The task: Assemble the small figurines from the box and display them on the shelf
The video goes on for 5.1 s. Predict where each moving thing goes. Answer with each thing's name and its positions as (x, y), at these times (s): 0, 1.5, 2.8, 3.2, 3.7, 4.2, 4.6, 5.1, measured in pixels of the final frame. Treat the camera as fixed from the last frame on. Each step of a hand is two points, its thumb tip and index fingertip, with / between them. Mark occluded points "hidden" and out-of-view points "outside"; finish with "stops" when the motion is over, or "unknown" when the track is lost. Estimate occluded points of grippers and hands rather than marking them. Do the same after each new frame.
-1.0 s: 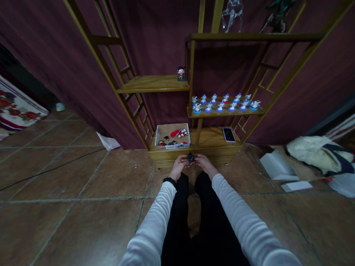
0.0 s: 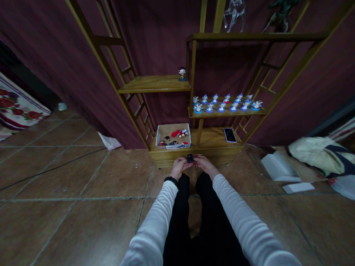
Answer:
black-haired figurine on a round base: (190, 158) (192, 158) (190, 159) (187, 159) (183, 157) (176, 142) (153, 88) (132, 72)
left hand: (188, 160)/(185, 159) (190, 160)/(189, 160) (188, 159)/(188, 159) (186, 159)/(184, 160) (181, 158)/(180, 158) (170, 145)/(172, 145) (166, 161)/(167, 158) (161, 171)/(166, 164)
right hand: (193, 159)/(192, 157) (193, 159)/(192, 157) (192, 160)/(190, 158) (187, 164)/(186, 158) (181, 164)/(181, 157) (173, 153)/(174, 144) (146, 99)/(149, 90) (127, 82)/(129, 76)

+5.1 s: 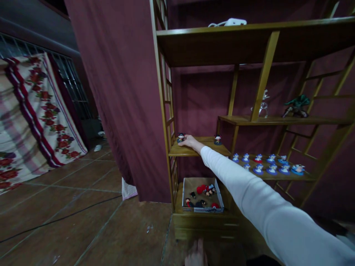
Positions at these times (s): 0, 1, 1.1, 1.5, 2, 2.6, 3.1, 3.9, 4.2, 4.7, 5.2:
round dark figurine base: hidden hidden hidden hidden hidden (199, 203) (199, 203) (199, 203) (198, 203) (206, 195) (198, 189)
left hand: (198, 254)/(201, 240) (200, 255)/(204, 248) (200, 254)/(203, 248) (200, 254)/(204, 249) (200, 253)/(204, 250) (205, 220)/(207, 216) (191, 193)/(189, 190) (181, 190)/(179, 187) (180, 190)/(178, 187) (189, 189)/(188, 187) (201, 190)/(200, 189)
right hand: (177, 146)/(179, 141) (177, 149)/(177, 147) (178, 149)/(177, 147) (178, 149)/(178, 147) (187, 144)/(186, 138) (229, 217)/(226, 214) (211, 189)/(207, 188) (210, 186)/(207, 185) (200, 205)/(196, 201) (205, 197)/(204, 195) (215, 187)/(213, 188)

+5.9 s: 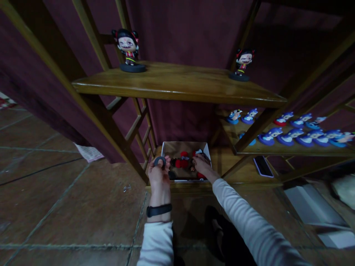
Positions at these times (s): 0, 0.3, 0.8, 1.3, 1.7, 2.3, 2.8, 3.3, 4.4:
black-haired figurine with hair buns: (197, 158) (197, 158) (197, 158) (196, 159) (198, 160) (210, 161) stops
round dark figurine base: (160, 162) (163, 162) (167, 161) (165, 160) (168, 162) (197, 165) stops
left hand: (163, 160)/(161, 157) (160, 161)/(160, 159) (164, 161)/(164, 156) (163, 160)/(165, 157) (165, 160)/(170, 157) (194, 162)/(197, 161) (196, 163)/(197, 162) (197, 161)/(198, 163) (200, 162)/(199, 165)
right hand: (196, 162)/(191, 159) (204, 162)/(199, 159) (197, 164)/(194, 161) (199, 156)/(198, 155) (199, 160)/(199, 154) (207, 163)/(208, 158) (204, 164)/(205, 158) stops

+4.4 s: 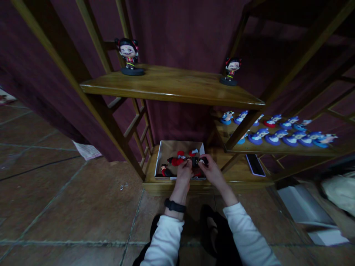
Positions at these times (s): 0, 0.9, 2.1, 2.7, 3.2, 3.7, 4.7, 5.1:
black-haired figurine with hair buns: (202, 161) (198, 164) (193, 160) (192, 163) (188, 162) (190, 161) (193, 160) (193, 163)
round dark figurine base: (194, 163) (192, 166) (188, 165) (187, 168) (188, 168) (189, 167) (188, 165) (189, 168)
left hand: (194, 159)/(193, 162) (193, 164)/(193, 166) (192, 162)/(190, 164) (190, 165)/(188, 165) (187, 163)/(187, 163) (190, 162)/(190, 164) (192, 162)/(190, 165) (191, 166)/(188, 167)
right hand: (199, 164)/(199, 159) (198, 167)/(195, 161) (194, 163)/(193, 164) (192, 166)/(191, 163) (193, 163)/(191, 158) (192, 166)/(190, 160) (192, 164)/(193, 161) (191, 168)/(191, 166)

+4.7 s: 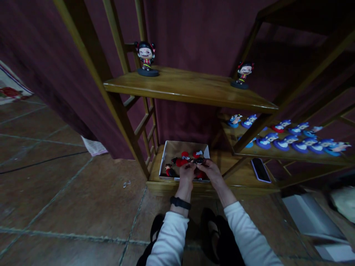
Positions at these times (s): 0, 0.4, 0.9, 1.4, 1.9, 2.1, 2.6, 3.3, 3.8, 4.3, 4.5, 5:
black-haired figurine with hair buns: (199, 162) (198, 164) (195, 166) (201, 173) (215, 213) (221, 227) (212, 218) (209, 217) (182, 220) (217, 222) stops
round dark figurine base: (194, 166) (193, 169) (195, 174) (205, 193) (220, 224) (226, 238) (212, 229) (209, 228) (187, 230) (217, 233) (216, 230) (214, 232)
left hand: (198, 163)/(195, 166) (196, 168)/(193, 168) (195, 168)/(192, 167) (204, 179)/(200, 176) (213, 218)/(212, 214) (220, 231)/(216, 223) (212, 228)/(209, 219) (202, 226)/(199, 219) (182, 232)/(179, 224) (215, 226)/(211, 222) stops
right hand: (198, 165)/(198, 163) (196, 169)/(196, 167) (200, 168)/(198, 164) (206, 179)/(201, 175) (235, 232)/(225, 214) (240, 245)/(229, 224) (215, 230)/(210, 218) (216, 232)/(212, 215) (222, 232)/(215, 218) (221, 236)/(217, 224) (219, 233)/(214, 222) (215, 233)/(214, 224)

